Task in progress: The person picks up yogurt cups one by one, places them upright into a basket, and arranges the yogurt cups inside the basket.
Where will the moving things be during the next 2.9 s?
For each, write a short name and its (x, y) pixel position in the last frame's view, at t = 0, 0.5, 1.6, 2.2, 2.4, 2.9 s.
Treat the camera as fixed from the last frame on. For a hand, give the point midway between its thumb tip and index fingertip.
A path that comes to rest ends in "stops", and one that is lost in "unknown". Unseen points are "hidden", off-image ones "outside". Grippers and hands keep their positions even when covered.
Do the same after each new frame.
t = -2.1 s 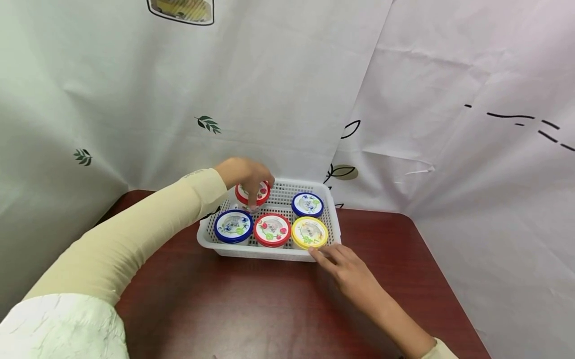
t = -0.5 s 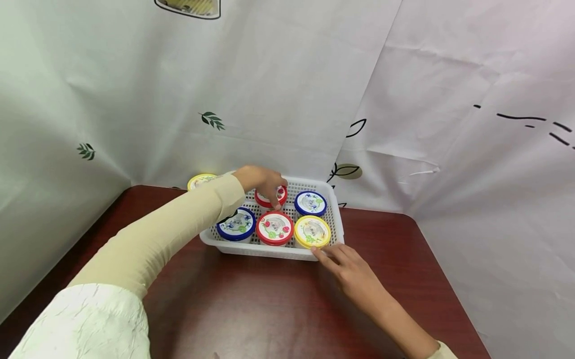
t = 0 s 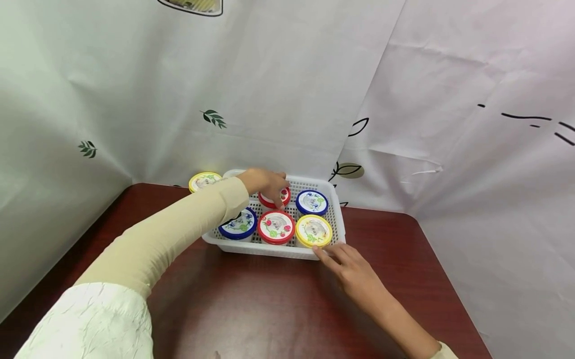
left hand: (282, 197) (284, 198) (270, 198) (246, 191) (239, 190) (219, 180)

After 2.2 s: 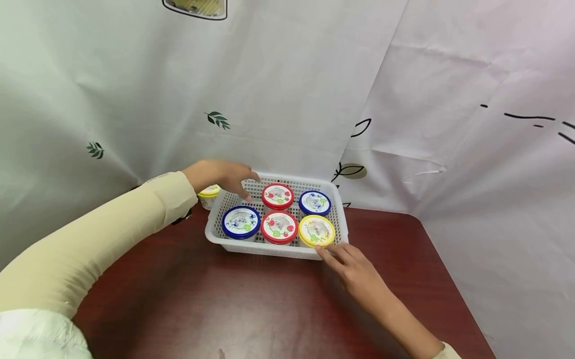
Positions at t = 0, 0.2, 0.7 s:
left hand: (249, 192) (243, 191) (223, 181)

